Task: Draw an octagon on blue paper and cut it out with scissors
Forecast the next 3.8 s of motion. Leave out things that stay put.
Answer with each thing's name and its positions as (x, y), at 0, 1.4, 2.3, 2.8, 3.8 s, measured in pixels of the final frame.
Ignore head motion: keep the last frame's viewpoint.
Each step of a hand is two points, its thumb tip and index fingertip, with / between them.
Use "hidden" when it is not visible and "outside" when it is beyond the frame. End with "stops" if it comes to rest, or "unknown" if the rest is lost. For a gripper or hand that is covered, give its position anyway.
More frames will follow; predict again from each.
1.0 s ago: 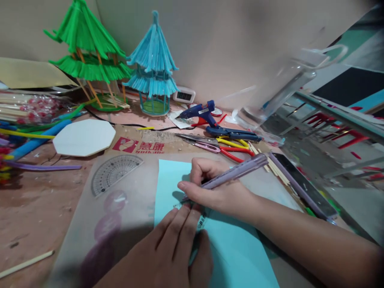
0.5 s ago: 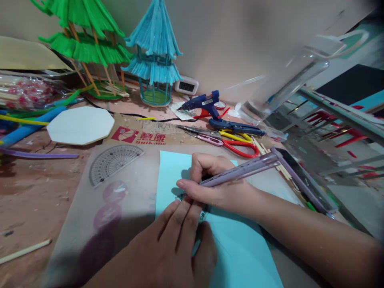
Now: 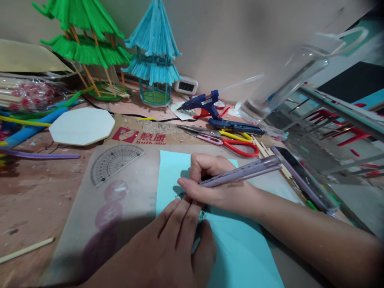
purple pen: (235, 174) (251, 170) (246, 162) (238, 151) (238, 215)
clear triangular ruler: (200, 212) (198, 202) (199, 201) (213, 229) (205, 253)
light blue paper sheet: (213, 224) (213, 224) (213, 224) (213, 224) (207, 248)
left hand: (198, 235)/(208, 229) (196, 236)/(207, 226) (198, 250)/(204, 230) (214, 267)/(221, 248) (180, 266)/(190, 230)
right hand: (177, 183)/(201, 186) (202, 177)/(221, 178) (201, 170)/(220, 173) (201, 159)/(218, 162) (202, 202)/(191, 174)

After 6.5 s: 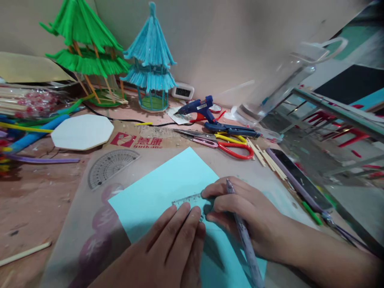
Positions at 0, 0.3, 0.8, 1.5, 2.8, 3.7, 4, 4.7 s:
purple pen: (244, 232) (243, 230) (243, 228) (242, 226) (241, 225) (228, 179) (229, 180) (231, 188)
clear triangular ruler: (193, 205) (193, 204) (193, 204) (192, 203) (192, 202) (188, 205) (183, 205) (182, 207)
left hand: (192, 263)/(199, 232) (199, 267)/(202, 229) (197, 264)/(200, 228) (194, 260)/(200, 228) (198, 257)/(200, 224) (195, 256)/(203, 226) stops
right hand: (213, 216)/(214, 215) (213, 213)/(214, 214) (213, 211)/(214, 214) (214, 211)/(213, 213) (214, 211)/(213, 213) (169, 189)/(192, 190) (173, 185)/(193, 192) (171, 188)/(191, 196)

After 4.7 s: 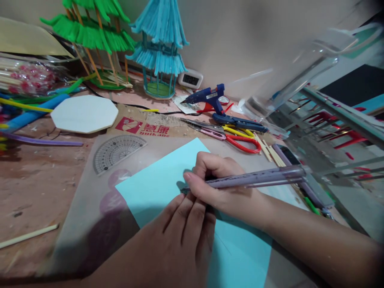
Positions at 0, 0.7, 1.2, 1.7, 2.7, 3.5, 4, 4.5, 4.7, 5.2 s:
purple pen: (247, 179) (252, 178) (258, 172) (260, 168) (256, 163) (256, 149) outside (241, 209) (232, 197) (234, 217)
clear triangular ruler: (191, 197) (192, 195) hidden hidden (201, 194) (217, 212) (214, 252) (197, 205) (191, 192) (186, 200)
light blue paper sheet: (198, 212) (198, 212) (198, 212) (198, 212) (198, 212) (198, 212) (199, 222) (205, 208) (204, 206) (193, 204)
right hand: (182, 177)/(202, 186) (191, 174)/(210, 183) (199, 172)/(218, 181) (205, 169)/(225, 177) (207, 169)/(227, 175) (214, 150)/(223, 158) outside/(217, 239) (215, 199)/(203, 187) (208, 186)/(199, 179) (205, 215)/(200, 202)

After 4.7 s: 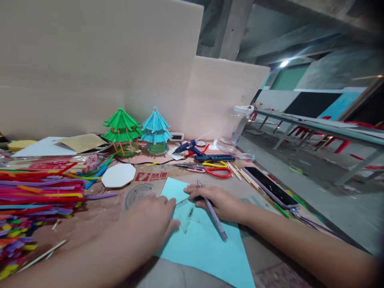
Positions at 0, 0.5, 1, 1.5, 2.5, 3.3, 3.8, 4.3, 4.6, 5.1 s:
purple pen: (211, 210) (211, 221) (211, 216) (210, 213) (214, 220) (211, 228) (211, 230) (213, 226) (213, 222) (217, 221)
clear triangular ruler: (186, 213) (182, 217) (183, 218) (184, 216) (183, 217) (177, 216) (182, 220) (183, 217) (184, 210) (190, 208)
light blue paper sheet: (199, 226) (190, 224) (190, 222) (190, 222) (190, 222) (187, 227) stops
white and blue octagon cutout: (119, 175) (119, 175) (124, 162) (129, 151) (134, 162) stops
left hand: (174, 222)/(174, 203) (175, 195)/(176, 178) unknown
right hand: (195, 206)/(189, 203) (195, 224)/(190, 216) (194, 219)/(190, 211) (197, 217)/(189, 209) (197, 219)/(192, 212) (196, 244)/(187, 217) (195, 239)/(191, 218) (200, 219)/(193, 214) (200, 215)/(193, 211) (200, 217)/(195, 215)

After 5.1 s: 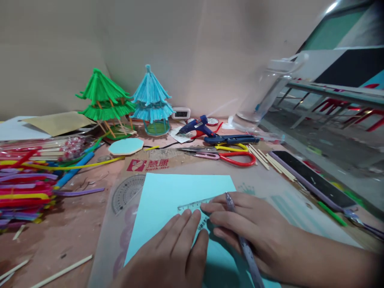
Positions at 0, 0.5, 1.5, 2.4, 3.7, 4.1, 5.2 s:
purple pen: (243, 242) (239, 240) (237, 241) (237, 239) (233, 230) (234, 232) (236, 234)
left hand: (194, 251)/(204, 231) (196, 261)/(205, 231) (199, 255)/(203, 227) (196, 260)/(202, 228) (195, 257)/(203, 228) (191, 255)/(202, 228) (201, 250)/(203, 225)
right hand: (215, 231)/(206, 226) (216, 231)/(197, 214) (218, 227)/(206, 214) (216, 224)/(205, 210) (219, 221)/(205, 209) stops

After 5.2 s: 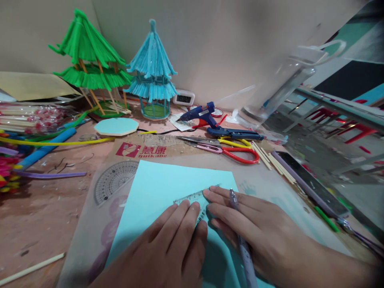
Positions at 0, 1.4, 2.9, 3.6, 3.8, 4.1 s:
purple pen: (242, 240) (345, 240) (232, 186) (235, 193) (232, 189) (234, 192)
clear triangular ruler: (196, 204) (196, 205) (183, 206) stops
left hand: (199, 251)/(204, 224) (200, 267)/(207, 221) (205, 268)/(204, 225) (205, 269)/(202, 221) (201, 269)/(203, 223) (198, 269)/(203, 223)
right hand: (222, 221)/(208, 210) (292, 235)/(228, 202) (175, 194)/(193, 195) (173, 197)/(193, 199) (174, 194)/(194, 196) (176, 194)/(195, 197)

